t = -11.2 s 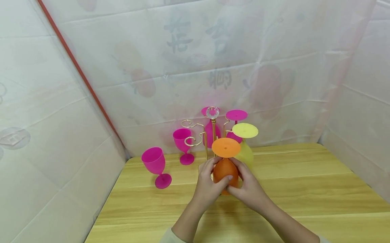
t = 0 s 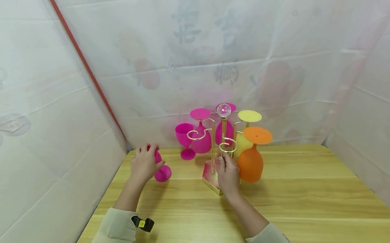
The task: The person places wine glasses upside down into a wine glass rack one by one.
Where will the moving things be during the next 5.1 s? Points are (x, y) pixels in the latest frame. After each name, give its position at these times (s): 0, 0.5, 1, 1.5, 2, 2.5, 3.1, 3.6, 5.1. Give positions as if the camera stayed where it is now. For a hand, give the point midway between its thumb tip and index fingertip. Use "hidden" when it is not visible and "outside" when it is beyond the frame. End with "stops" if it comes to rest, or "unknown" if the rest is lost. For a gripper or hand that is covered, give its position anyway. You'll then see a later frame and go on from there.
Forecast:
pink plastic wine glass: (158, 160) (156, 159) (170, 170) (174, 171) (181, 168) (195, 168) (202, 169) (204, 172) (213, 179)
left hand: (162, 157) (160, 156) (168, 160) (170, 159) (174, 157) (186, 155) (194, 157) (197, 158) (211, 172)
right hand: (221, 156) (222, 159) (222, 159) (225, 158) (225, 159) (214, 167) (211, 171) (214, 172) (224, 170)

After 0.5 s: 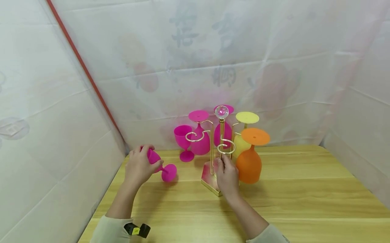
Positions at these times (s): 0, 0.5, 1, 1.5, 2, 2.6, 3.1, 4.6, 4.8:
pink plastic wine glass: (155, 161) (168, 172) (173, 172) (180, 170) (193, 169) (200, 171) (203, 173) (212, 180) (213, 184)
left hand: (159, 157) (167, 162) (169, 161) (172, 158) (185, 157) (192, 158) (196, 160) (210, 173) (213, 175)
right hand: (220, 160) (221, 160) (223, 159) (223, 161) (213, 168) (210, 172) (213, 173) (222, 171) (224, 171)

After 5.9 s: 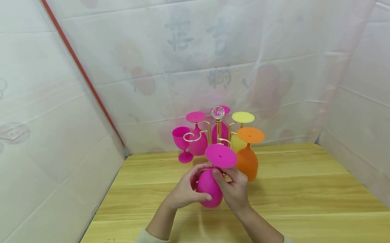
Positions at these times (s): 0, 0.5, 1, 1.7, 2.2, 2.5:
pink plastic wine glass: (211, 183) (212, 178) (213, 176) (211, 170) (209, 167) (211, 165)
left hand: (215, 181) (219, 181) (221, 180) (214, 173) (212, 169) (213, 167)

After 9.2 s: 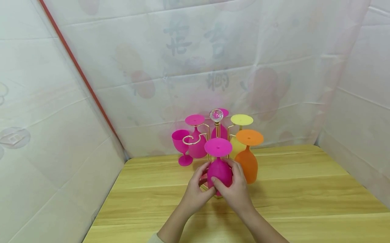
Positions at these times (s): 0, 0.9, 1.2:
left hand: (217, 176) (191, 157) (185, 144)
right hand: (220, 170) (219, 159) (219, 158)

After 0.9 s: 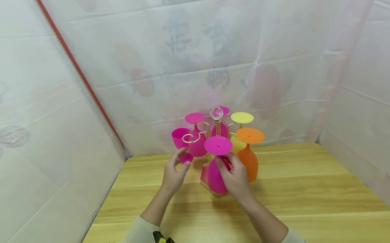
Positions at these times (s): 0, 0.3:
left hand: (191, 156) (184, 142)

